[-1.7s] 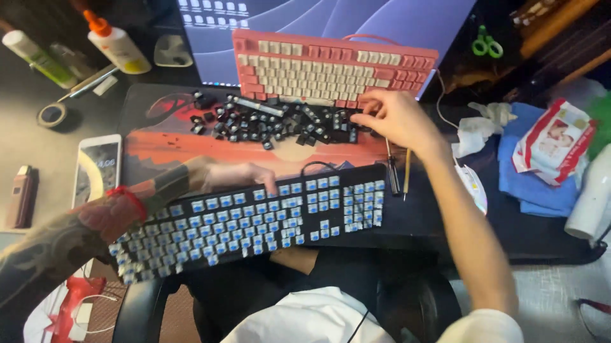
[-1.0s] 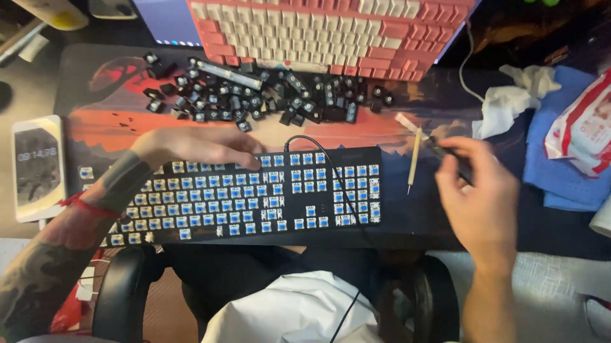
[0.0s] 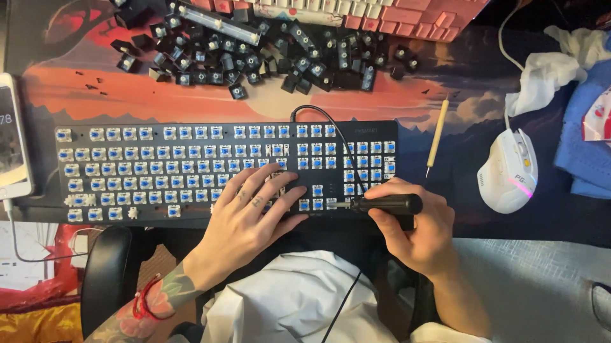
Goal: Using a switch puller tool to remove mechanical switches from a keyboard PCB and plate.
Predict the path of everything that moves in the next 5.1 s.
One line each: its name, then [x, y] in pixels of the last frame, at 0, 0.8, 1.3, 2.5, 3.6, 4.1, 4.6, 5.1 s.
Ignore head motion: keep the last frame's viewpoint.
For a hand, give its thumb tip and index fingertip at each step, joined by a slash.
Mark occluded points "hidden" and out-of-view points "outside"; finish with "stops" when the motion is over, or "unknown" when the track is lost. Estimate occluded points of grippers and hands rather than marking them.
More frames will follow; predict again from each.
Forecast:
black-handled screwdriver: [377, 204] [381, 203] [372, 168] [356, 167] [345, 181] [343, 168] [331, 172] [332, 168]
left hand: [307, 211]/[300, 190] [308, 213]/[311, 181] [307, 210]/[312, 179] [309, 210]/[313, 181] [343, 186]/[325, 169] [345, 177]/[335, 159] [343, 164]/[326, 160] [337, 154]/[334, 166]
right hand: [374, 211]/[375, 195] [375, 210]/[379, 193] [365, 170]/[369, 159] [337, 172]/[355, 158] [320, 204]/[345, 178] [337, 181]/[338, 152] [321, 173]/[309, 170] [344, 160]/[308, 154]

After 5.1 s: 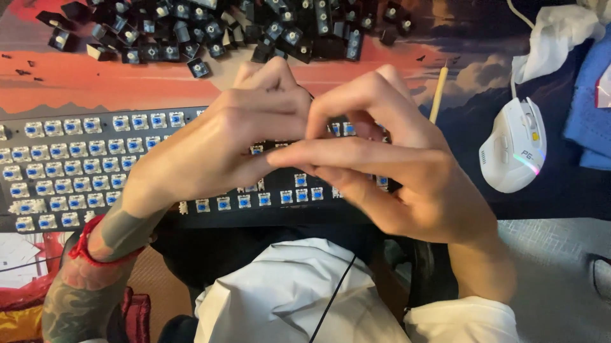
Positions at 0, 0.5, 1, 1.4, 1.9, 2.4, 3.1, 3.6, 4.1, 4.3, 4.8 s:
black-handled screwdriver: [309, 166] [320, 159] [321, 154] [320, 155] [326, 158] [324, 162] [341, 147] [355, 136] [345, 175] [359, 133] [335, 115]
left hand: [315, 147]/[315, 160] [312, 146]/[305, 173] [326, 180]/[332, 158] [329, 173]/[307, 139] [324, 183]/[315, 143] [336, 151]/[293, 154] [297, 166]/[294, 120] [292, 166]/[284, 106] [297, 169]/[280, 105] stops
right hand: [323, 156]/[278, 151] [331, 172]/[287, 160] [322, 159]/[320, 139] [305, 173]/[301, 113] [304, 174]/[301, 151] [298, 184]/[313, 138] [320, 158]/[296, 140] [320, 149]/[352, 124] [319, 180]/[304, 150] [325, 150]/[331, 129] [309, 135]/[312, 122]

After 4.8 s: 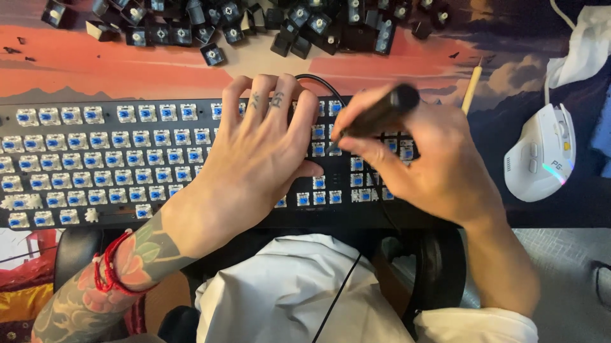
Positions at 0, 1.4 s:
black-handled screwdriver: [370, 118] [429, 109]
left hand: [314, 170]/[301, 103] [289, 211]/[312, 100]
right hand: [341, 139]/[344, 124] [359, 224]/[333, 110]

